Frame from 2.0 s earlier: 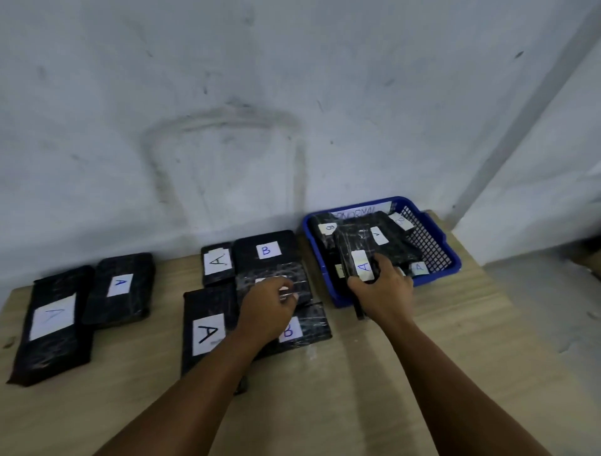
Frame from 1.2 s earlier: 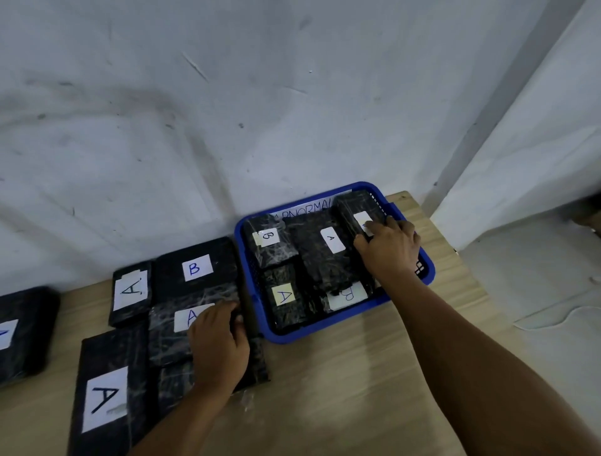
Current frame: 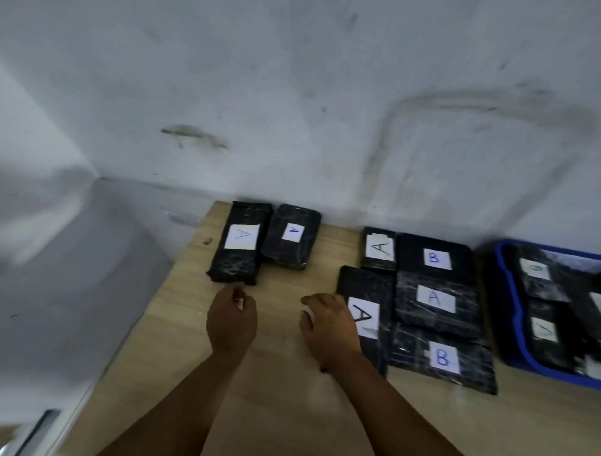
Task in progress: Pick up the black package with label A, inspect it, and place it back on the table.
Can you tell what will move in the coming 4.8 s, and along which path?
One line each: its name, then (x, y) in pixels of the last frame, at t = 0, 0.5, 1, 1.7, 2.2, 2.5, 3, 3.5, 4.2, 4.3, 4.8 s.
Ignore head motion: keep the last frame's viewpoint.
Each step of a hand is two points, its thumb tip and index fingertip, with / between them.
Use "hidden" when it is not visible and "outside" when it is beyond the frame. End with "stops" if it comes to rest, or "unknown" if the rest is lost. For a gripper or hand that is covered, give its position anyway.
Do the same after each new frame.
long black package labeled A: (241, 241) (244, 240) (220, 232) (309, 190) (343, 195) (361, 207) (353, 228) (365, 213) (370, 200) (366, 199) (372, 195)
left hand: (247, 297)/(243, 288) (245, 261)/(217, 270) (198, 245)/(177, 246) (277, 221)/(280, 216) (323, 207)/(324, 209) (341, 210)/(340, 204) (335, 158)/(335, 151) (343, 163)/(346, 174) (342, 143)/(343, 162) (325, 142)/(336, 186) (336, 207)/(341, 225)
right hand: (304, 317)/(302, 305) (260, 319)/(280, 299) (264, 307)/(273, 289) (309, 253)/(315, 231) (356, 229)/(352, 220) (398, 199)/(380, 200) (385, 198)/(377, 187) (370, 218)/(391, 168) (393, 205)/(405, 176) (389, 214)/(403, 177) (401, 229)/(421, 200)

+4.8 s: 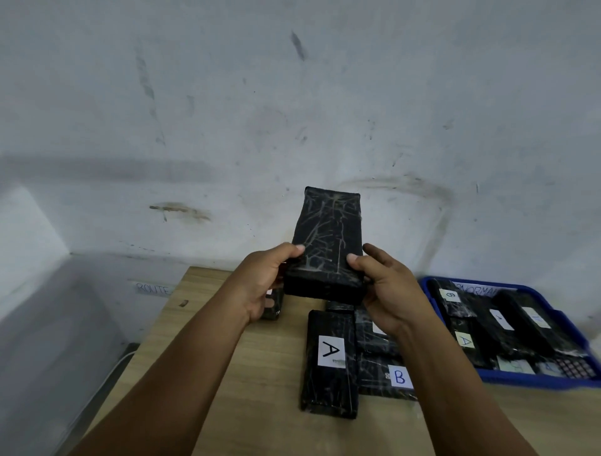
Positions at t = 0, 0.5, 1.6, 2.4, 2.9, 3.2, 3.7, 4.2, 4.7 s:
long black package labeled A: (327, 243) (327, 249) (328, 257) (329, 251) (318, 247) (317, 236) (318, 255) (323, 264) (324, 257)
left hand: (306, 247)/(309, 260) (313, 257)/(313, 259) (316, 259)/(316, 226) (314, 265)/(314, 242) (299, 251)/(298, 256) (313, 251)/(262, 237) (290, 257)/(259, 250) (282, 254)/(279, 245) (293, 257)/(278, 253)
right hand: (347, 259)/(358, 244) (344, 252)/(338, 252) (357, 231)/(340, 239) (351, 256)/(352, 252) (365, 234)/(359, 247) (336, 275)/(350, 257) (350, 270)/(356, 256) (369, 245)/(362, 254) (348, 252)/(373, 244)

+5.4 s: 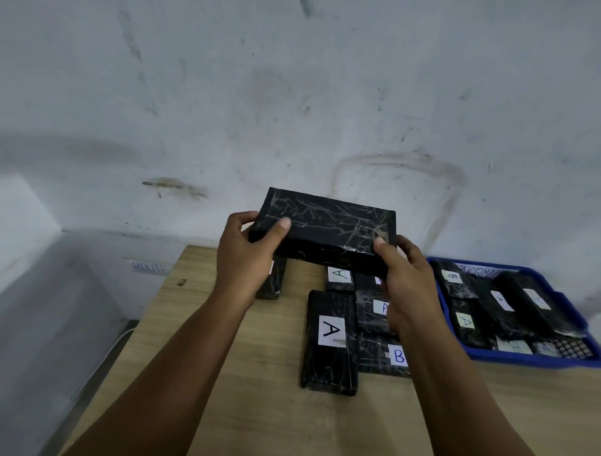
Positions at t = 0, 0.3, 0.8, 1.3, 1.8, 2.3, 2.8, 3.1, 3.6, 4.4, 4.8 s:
long black package labeled A: (326, 228) (327, 240) (327, 245) (329, 240) (322, 238) (330, 253) (319, 296) (311, 329) (314, 315) (286, 288) (278, 293)
rounded black package labeled A: (271, 276) (271, 276) (271, 276) (271, 276) (271, 276) (271, 276) (271, 276) (271, 276) (271, 276) (190, 197) (167, 192)
left hand: (288, 223)/(260, 212) (288, 254)/(252, 213) (310, 246)/(274, 217) (278, 226)/(275, 207) (277, 250)/(258, 225) (270, 235)/(260, 231) (284, 272)/(283, 277) (272, 286)/(274, 304) (246, 306)/(237, 309) (218, 283)/(207, 293) (208, 287)/(199, 295)
right hand: (374, 242)/(390, 233) (375, 243)/(375, 250) (357, 242)/(365, 244) (385, 227)/(379, 230) (353, 257)/(389, 223) (386, 256)/(399, 242) (333, 323)/(368, 253) (312, 365)/(324, 303) (296, 322)/(331, 304) (268, 283)/(303, 282) (259, 295)/(290, 289)

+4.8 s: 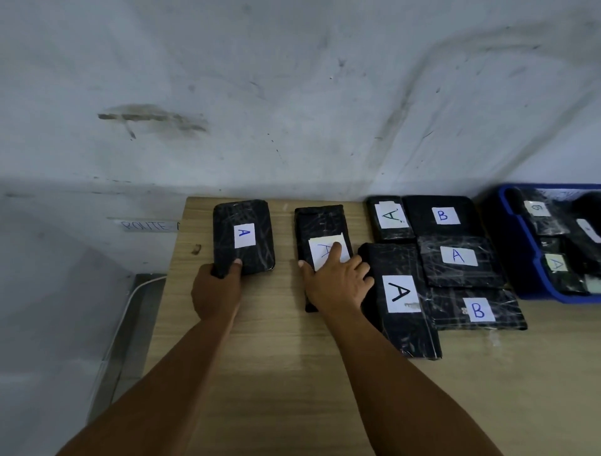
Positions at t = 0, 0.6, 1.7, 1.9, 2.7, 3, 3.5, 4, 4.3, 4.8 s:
long black package labeled A: (325, 254) (334, 240) (361, 260) stops
rounded black package labeled A: (243, 237) (160, 257) hidden outside outside outside hidden outside hidden hidden
left hand: (236, 257)/(224, 266) (235, 257)/(226, 262) (370, 175)/(339, 156) (423, 135)/(412, 133) (495, 162)/(503, 151) (571, 143)/(535, 124) (565, 194)/(523, 73) (556, 127)/(462, 103) (475, 142)/(477, 158) (499, 152)/(477, 144)
right hand: (303, 261)/(338, 246) (303, 257)/(314, 233) (464, 163)/(443, 146) (485, 168)/(464, 149) (585, 150)/(545, 152) (591, 162)/(564, 127) outside outside (600, 149)/(557, 117) (559, 156)/(524, 137)

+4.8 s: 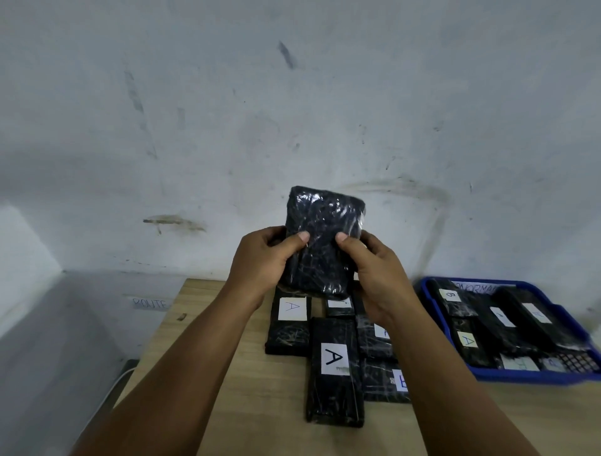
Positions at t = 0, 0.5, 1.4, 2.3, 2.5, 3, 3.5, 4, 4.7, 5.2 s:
rounded black package labeled A: (322, 242) (319, 251) (324, 235) (301, 235) (308, 236) (308, 251) (303, 248) (306, 240) (312, 243) (311, 249)
left hand: (306, 233)/(305, 231) (306, 233)/(300, 214) (329, 272)/(321, 247) (273, 237)/(266, 231) (280, 244)/(280, 240) (284, 234)/(282, 226) (267, 220)/(265, 247) (285, 229)/(273, 223) (282, 248)/(264, 234) (285, 247)/(274, 226)
right hand: (336, 236)/(336, 230) (343, 231)/(341, 217) (355, 245)/(357, 226) (330, 260)/(343, 223) (334, 237)/(337, 230) (331, 240)/(335, 230) (332, 229)/(336, 211) (333, 230)/(354, 219) (336, 238)/(348, 236) (344, 228)/(344, 230)

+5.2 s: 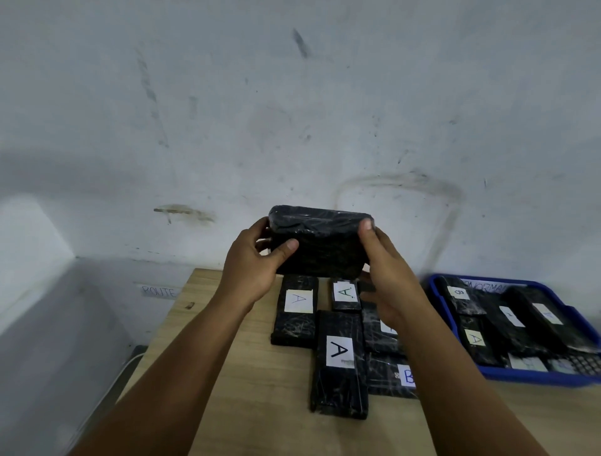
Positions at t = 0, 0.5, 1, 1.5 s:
rounded black package labeled A: (320, 241) (316, 257) (316, 266) (327, 298)
left hand: (295, 238)/(284, 217) (282, 239)/(278, 227) (281, 266)/(273, 246) (292, 266)/(287, 273)
right hand: (355, 221)/(354, 223) (357, 233)/(349, 247) (346, 260)/(373, 236) (344, 287)/(369, 257)

